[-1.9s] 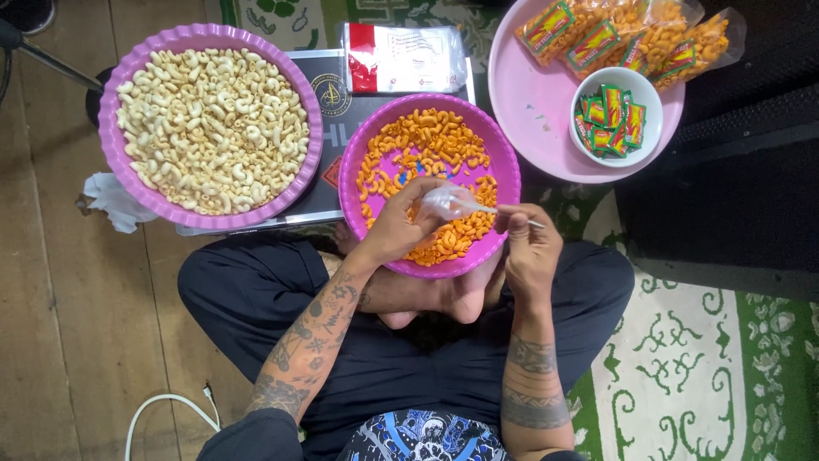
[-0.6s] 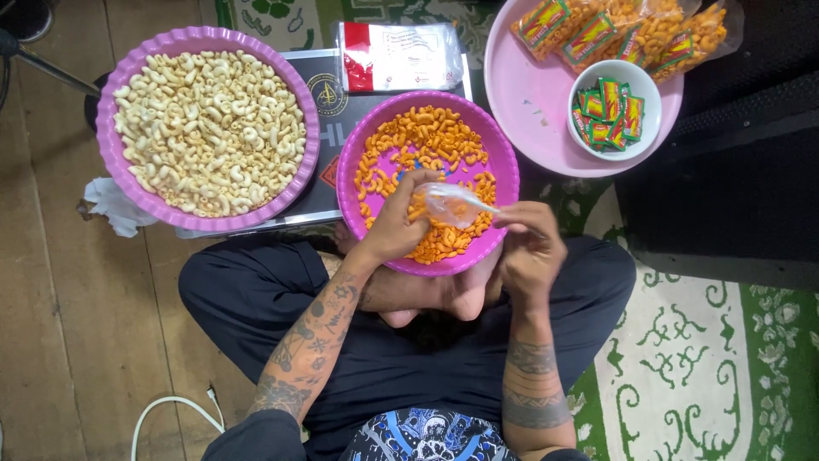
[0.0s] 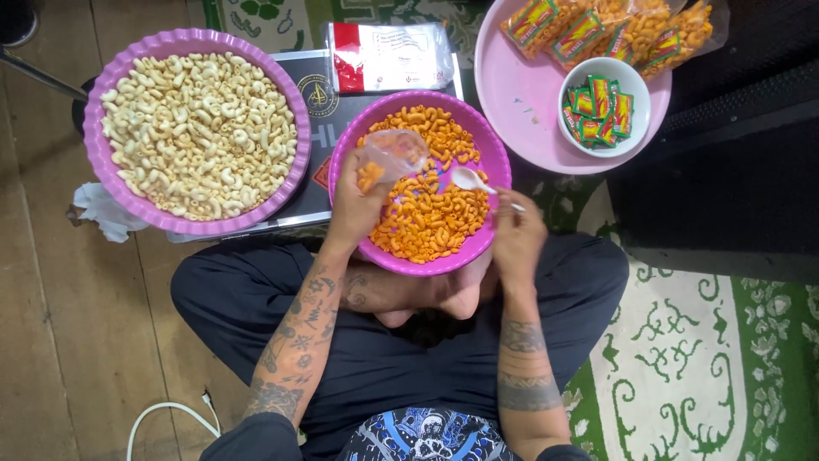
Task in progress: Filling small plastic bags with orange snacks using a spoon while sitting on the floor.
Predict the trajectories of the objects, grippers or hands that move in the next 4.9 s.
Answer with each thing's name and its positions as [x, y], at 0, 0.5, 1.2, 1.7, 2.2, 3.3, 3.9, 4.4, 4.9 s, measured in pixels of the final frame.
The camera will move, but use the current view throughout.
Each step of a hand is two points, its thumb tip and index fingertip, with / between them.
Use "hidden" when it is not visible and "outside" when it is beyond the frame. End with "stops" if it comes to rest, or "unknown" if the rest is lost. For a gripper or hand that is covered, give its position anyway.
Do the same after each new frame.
white plastic spoon: [486, 188] [468, 188] [496, 185] [466, 200] [465, 193] [480, 206] [469, 207] [469, 199] [494, 196]
small clear plastic bag: [389, 158] [392, 165] [425, 185] [426, 189] [391, 152] [435, 191] [431, 198] [388, 170] [402, 175]
left hand: [393, 186]/[381, 160] [401, 186]/[388, 161] [427, 206]/[418, 178] [428, 207]/[422, 177] [388, 181]/[381, 160] [434, 212]/[431, 182] [436, 219]/[436, 187] [407, 184]/[397, 159] [412, 188]/[405, 163]
right hand: [502, 196]/[497, 194] [493, 188]/[483, 187] [530, 197]/[515, 189] [476, 206]/[468, 195] [486, 200]/[478, 194] [501, 213]/[484, 204] [493, 214]/[469, 207] [491, 205]/[480, 202] [533, 203]/[514, 197]

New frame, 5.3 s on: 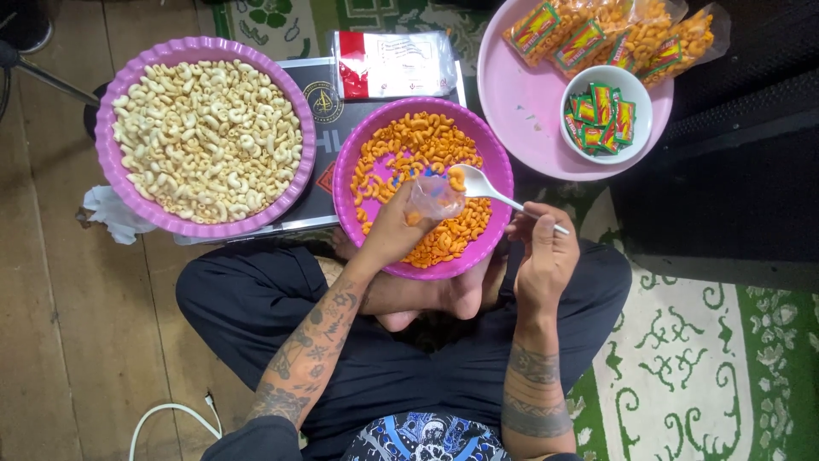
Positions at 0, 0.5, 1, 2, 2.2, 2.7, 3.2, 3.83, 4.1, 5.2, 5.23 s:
white plastic spoon: [507, 201] [462, 222] [461, 217] [471, 214] [522, 194] [486, 206] [476, 212] [505, 207] [523, 199] [480, 222] [480, 219]
small clear plastic bag: [433, 200] [433, 214] [433, 216] [433, 207] [412, 184] [398, 175] [399, 172] [415, 184] [429, 195] [448, 217] [448, 213]
left hand: [442, 221]/[434, 189] [446, 224]/[438, 191] [437, 227]/[438, 185] [436, 222]/[435, 186] [426, 193]/[424, 167] [412, 201]/[402, 168] [411, 199]/[399, 165] [417, 204]/[408, 178] [431, 214]/[425, 186] [439, 242]/[452, 193] [437, 240]/[451, 197]
right hand: [551, 217]/[528, 204] [480, 232]/[463, 226] [470, 217]/[456, 215] [487, 221]/[472, 209] [568, 205]/[540, 194] [515, 206]/[500, 206] [506, 205]/[492, 206] [546, 204]/[525, 204] [572, 206]/[543, 200] [504, 228]/[485, 221] [501, 226]/[481, 221]

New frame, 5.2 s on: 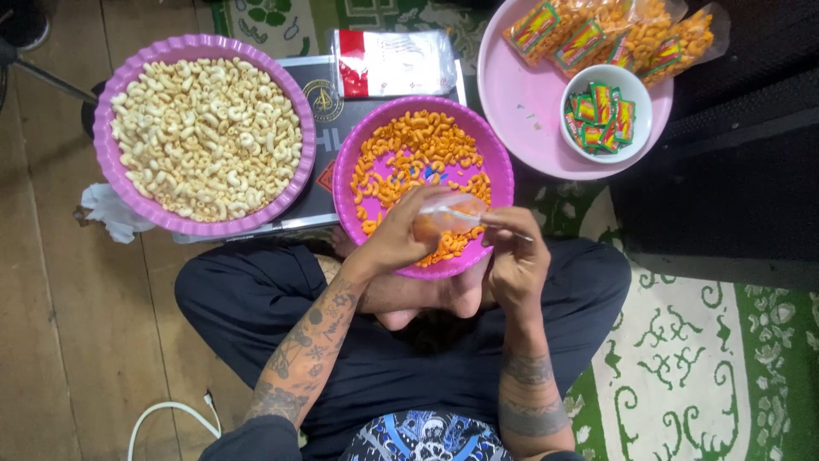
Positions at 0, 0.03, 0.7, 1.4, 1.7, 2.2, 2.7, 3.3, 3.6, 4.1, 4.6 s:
white plastic spoon: [479, 220] [478, 217] [533, 190] [460, 187] [482, 192] [507, 187] [480, 205] [492, 194] [494, 197] [501, 196] [469, 205]
small clear plastic bag: [447, 215] [446, 211] [407, 180] [358, 154] [382, 167] [429, 195] [433, 207] [376, 176] [373, 173] [391, 185] [420, 201]
left hand: [438, 241]/[451, 192] [435, 239]/[449, 196] [427, 189]/[436, 178] [401, 185]/[384, 162] [415, 196]/[399, 159] [438, 223]/[429, 190] [441, 229]/[438, 199] [406, 187]/[397, 162] [405, 183]/[388, 152] [411, 201]/[402, 174] [437, 217]/[430, 190]
right hand: [503, 226]/[483, 219] [500, 224]/[479, 219] [572, 215]/[552, 195] [490, 186]/[475, 181] [523, 192]/[505, 188] [554, 203]/[536, 193] [506, 213]/[485, 213] [511, 196]/[499, 198] [530, 197]/[511, 195] [542, 200]/[523, 196] [487, 208]/[473, 209]

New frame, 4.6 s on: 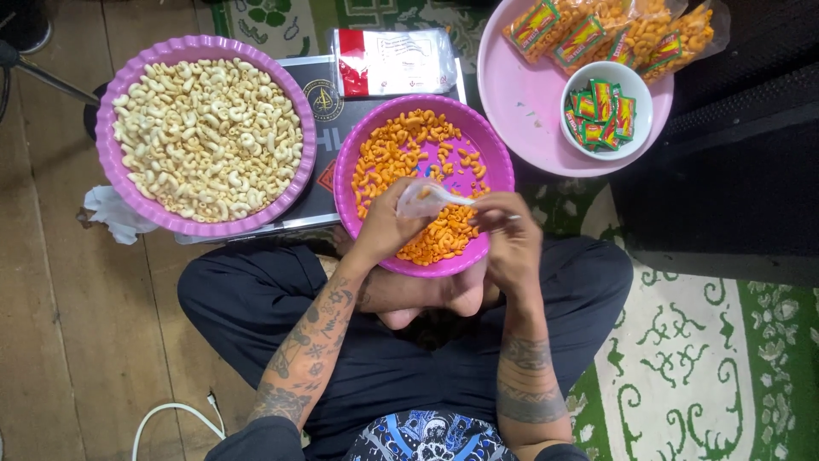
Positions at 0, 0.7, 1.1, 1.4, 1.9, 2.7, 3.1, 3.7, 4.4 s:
white plastic spoon: [468, 202] [456, 208] [466, 194] [452, 202] [479, 199] [476, 201] [493, 205] [515, 199] [482, 200]
small clear plastic bag: [420, 200] [414, 203] [416, 203] [419, 203] [435, 206] [438, 219] [438, 212] [355, 156] [390, 169]
left hand: [437, 216]/[429, 188] [431, 213]/[429, 190] [439, 216]/[426, 179] [439, 213]/[429, 191] [436, 216]/[434, 185] [440, 249]/[443, 187] [439, 235]/[435, 207] [380, 170]/[376, 152] [416, 201]/[398, 166]
right hand: [487, 205]/[473, 207] [473, 216]/[460, 219] [486, 201]/[475, 191] [468, 207]/[454, 209] [480, 195]/[467, 192] [476, 202]/[466, 198] [492, 204]/[479, 200] [521, 193]/[513, 192] [489, 196]/[481, 195]

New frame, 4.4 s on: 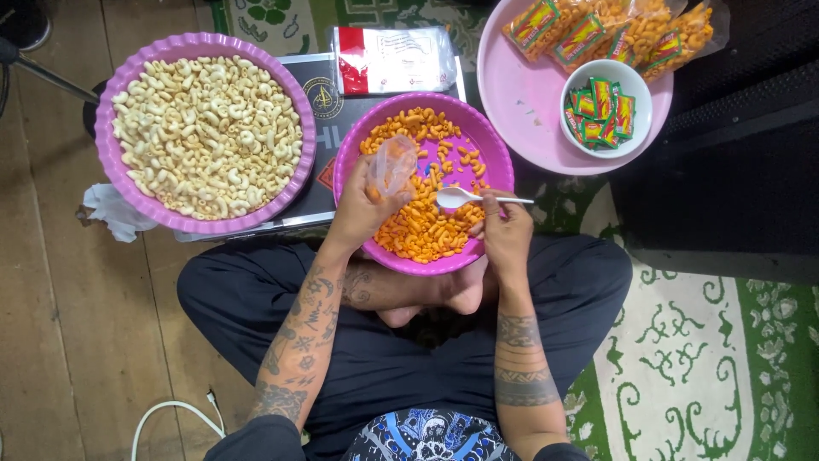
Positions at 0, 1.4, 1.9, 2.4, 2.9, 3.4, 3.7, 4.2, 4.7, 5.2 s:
white plastic spoon: [482, 199] [474, 200] [478, 197] [482, 168] [491, 168] [513, 166] [493, 174] [480, 152] [481, 153] [509, 214]
small clear plastic bag: [390, 168] [435, 197] [436, 198] [439, 179] [451, 181] [464, 182] [445, 190] [399, 187] [403, 194] [426, 231]
left hand: [416, 199]/[399, 164] [425, 216]/[433, 188] [424, 212]/[435, 184] [430, 196]/[434, 165] [456, 195]/[455, 159] [466, 191]/[459, 167] [444, 202]/[438, 174] [406, 202]/[399, 176] [407, 209]/[399, 179] [431, 248]/[420, 216]
right hand: [490, 194]/[482, 193] [465, 199]/[455, 195] [467, 195]/[456, 192] [482, 163]/[461, 167] [489, 170]/[473, 169] [509, 165]/[501, 168] [488, 176]/[482, 175] [488, 151]/[486, 150] [490, 140]/[485, 145] [528, 202]/[516, 203]

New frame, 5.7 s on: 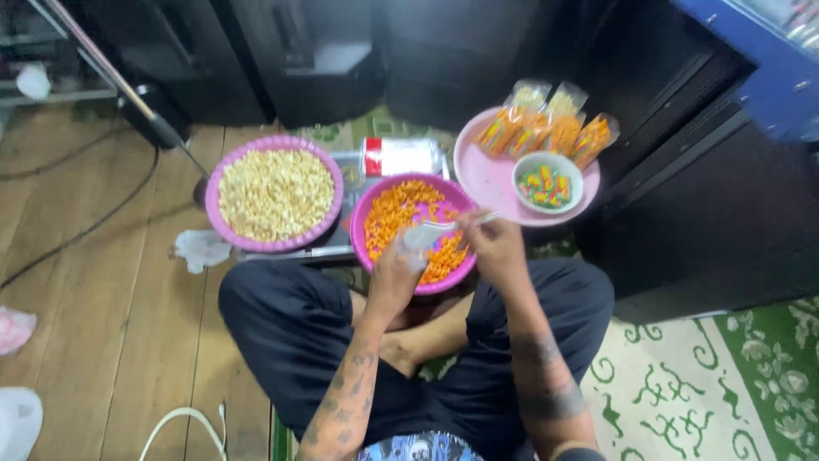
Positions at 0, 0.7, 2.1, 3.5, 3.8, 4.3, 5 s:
white plastic spoon: [458, 224] [436, 195] [437, 171] [436, 186] [442, 177] [439, 174] [454, 168]
small clear plastic bag: [415, 243] [368, 201] [400, 201] [409, 201] [408, 203] [368, 191] [383, 199]
left hand: [430, 257]/[409, 232] [403, 209]/[382, 190] [419, 205]/[405, 192] [419, 210]/[414, 194] [418, 214]/[412, 196] [393, 195]/[377, 181] [397, 210]/[385, 194]
right hand: [467, 222]/[462, 225] [441, 192]/[440, 199] [439, 169]/[430, 178] [434, 188]/[430, 199] [449, 171]/[434, 186] [445, 175]/[439, 173] [473, 151]/[460, 161]

